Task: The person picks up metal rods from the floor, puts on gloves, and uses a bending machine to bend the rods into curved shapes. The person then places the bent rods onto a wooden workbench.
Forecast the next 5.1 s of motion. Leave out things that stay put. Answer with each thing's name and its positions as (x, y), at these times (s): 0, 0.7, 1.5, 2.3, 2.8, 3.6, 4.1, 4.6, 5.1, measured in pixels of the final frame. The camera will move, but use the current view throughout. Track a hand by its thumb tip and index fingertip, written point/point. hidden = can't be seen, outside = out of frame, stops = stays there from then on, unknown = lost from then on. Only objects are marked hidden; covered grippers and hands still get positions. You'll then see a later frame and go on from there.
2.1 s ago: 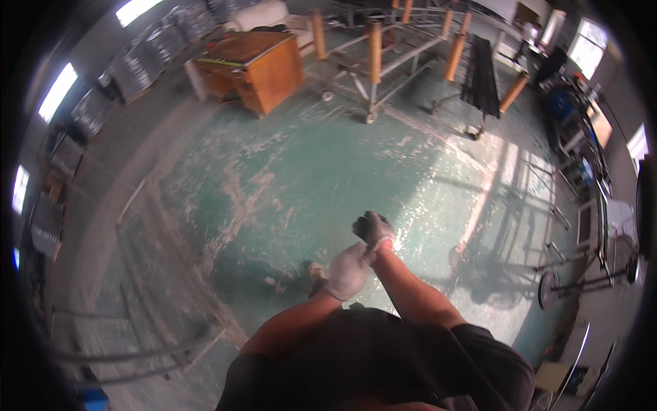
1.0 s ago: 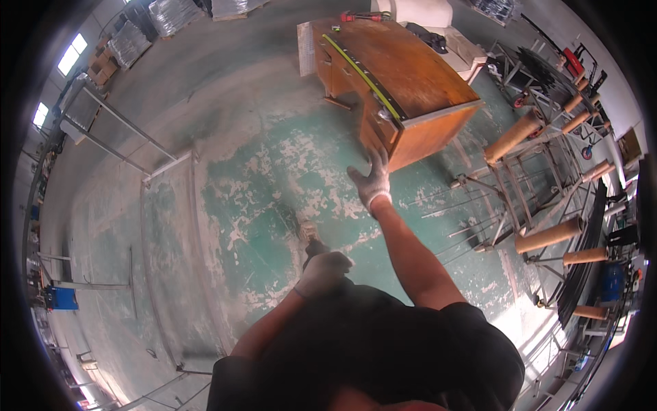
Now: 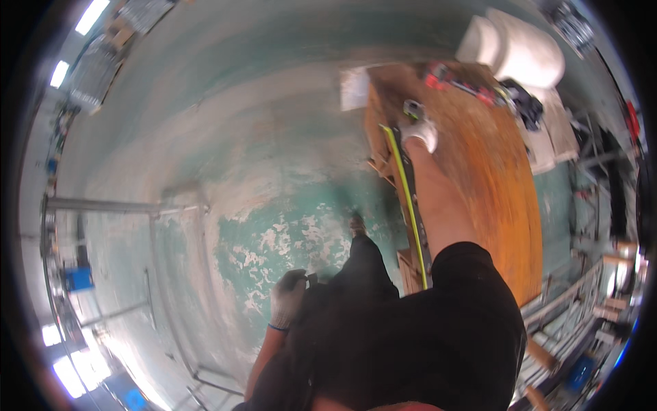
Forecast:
green and black tape measure: (413, 109) (338, 175) (244, 408) outside outside outside outside outside outside
left hand: (299, 279)/(301, 273) (276, 284)/(269, 271) (250, 397)/(240, 397) outside outside outside outside outside outside
right hand: (402, 123)/(421, 111) (343, 170)/(345, 164) (250, 400)/(251, 395) outside outside outside outside outside outside

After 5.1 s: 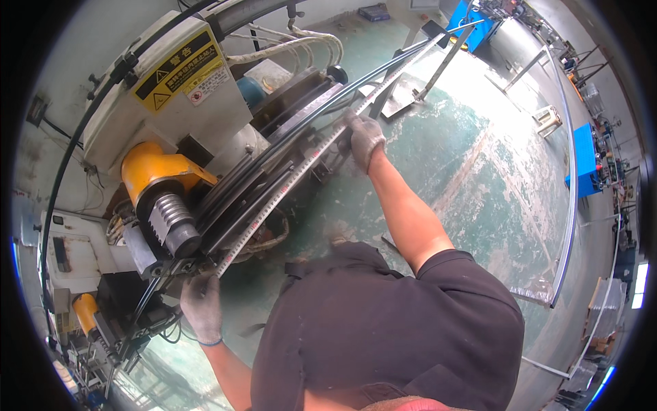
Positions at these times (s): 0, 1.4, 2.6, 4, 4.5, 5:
green and black tape measure: (209, 277) (189, 260) hidden (248, 236) (213, 200) (172, 4)
left hand: (213, 281)/(208, 276) (199, 254)/(193, 258) (196, 251)/(189, 256) (260, 220)/(253, 215) (219, 195)/(210, 167) (198, 270)/(191, 258)
right hand: (350, 110)/(340, 125) (364, 87)/(356, 95) (364, 86)/(356, 92) (276, 189)/(274, 186) (244, 202)/(205, 168) (165, 14)/(173, 7)

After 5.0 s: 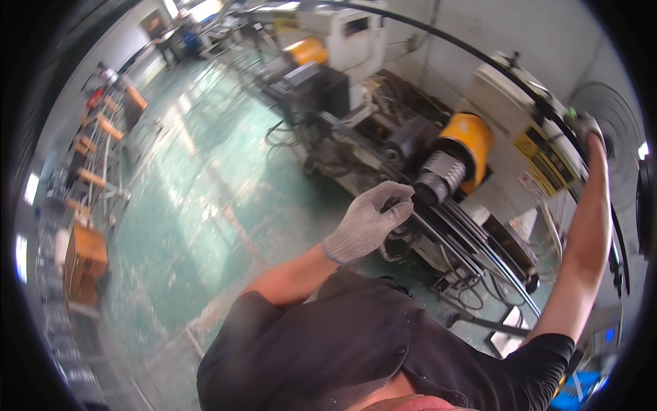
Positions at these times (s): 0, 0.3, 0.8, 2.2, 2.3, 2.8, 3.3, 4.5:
pair of long black metal rods: (354, 139) (354, 139) (354, 139) (369, 147) (365, 143) (351, 135) (335, 131) (345, 130)
left hand: (406, 205)/(409, 195) (346, 193)/(350, 192) (339, 158)/(351, 159) (359, 159)/(357, 145) (355, 159)/(354, 143) (348, 184)/(355, 190) (298, 219)/(305, 225) (238, 211)/(240, 214)
right hand: (565, 112)/(569, 115) (568, 112)/(580, 112) (501, 290)/(491, 288) (525, 289)/(517, 287) (526, 290)/(518, 287) (523, 300)/(530, 299) (532, 303)/(524, 298) (354, 147)/(349, 153)

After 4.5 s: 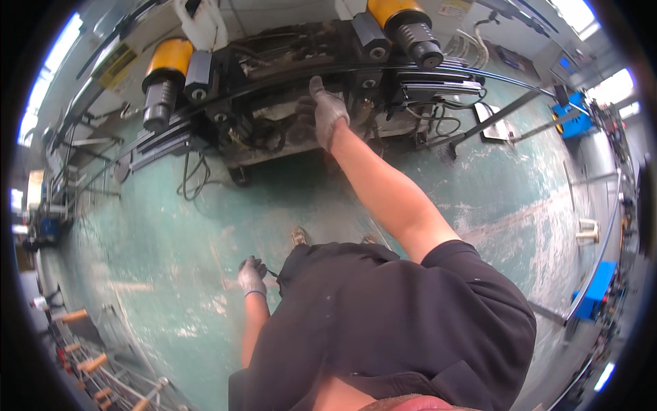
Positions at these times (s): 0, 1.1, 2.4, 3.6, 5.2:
pair of long black metal rods: (287, 77) (287, 77) (287, 77) (298, 62) (285, 68)
left hand: (249, 257)/(252, 258) (216, 232)/(218, 232) (239, 229)/(240, 228) (58, 134)/(65, 133) unknown
right hand: (315, 81)/(308, 94) (386, 198)/(381, 210) (380, 209)/(381, 217) (534, 15)/(549, 33) unknown

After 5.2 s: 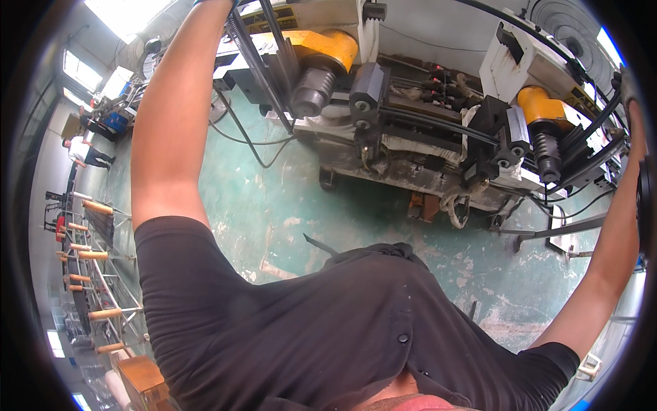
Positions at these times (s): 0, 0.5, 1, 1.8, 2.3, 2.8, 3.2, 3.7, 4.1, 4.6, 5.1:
pair of long black metal rods: (436, 121) (435, 120) (422, 127) (423, 126) (429, 128) (379, 202) (282, 274) (217, 334) (203, 357) (197, 371) (189, 370)
left hand: outside outside outside outside outside (148, 156)/(150, 148) (161, 336)/(161, 333) (177, 399)/(177, 398) outside outside (153, 399)/(153, 398)

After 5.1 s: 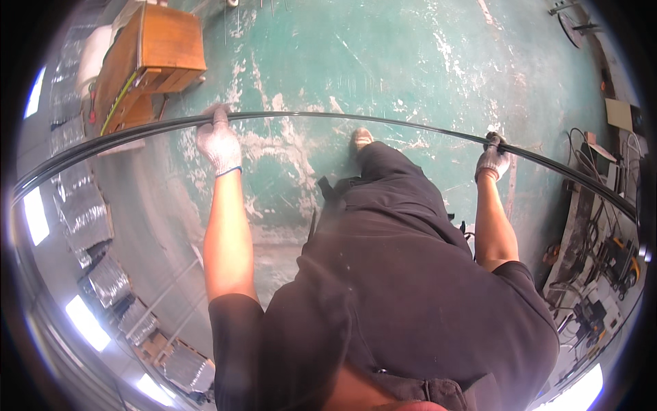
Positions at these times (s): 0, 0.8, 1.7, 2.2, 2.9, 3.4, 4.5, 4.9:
pair of long black metal rods: (359, 117) (315, 88) (305, 105) (295, 103) (281, 109) (274, 95) (255, 83) (256, 88)
left hand: (221, 110)/(222, 105) (240, 18)/(243, 16) outside (263, 0)/outside outside stops
right hand: (495, 136)/(492, 132) (417, 177)/(416, 174) (346, 210)/(347, 212) (331, 222)/(334, 223) (320, 227)/(326, 229) (321, 238)/(325, 239) (312, 272)/(315, 278) (311, 270)/(319, 272)

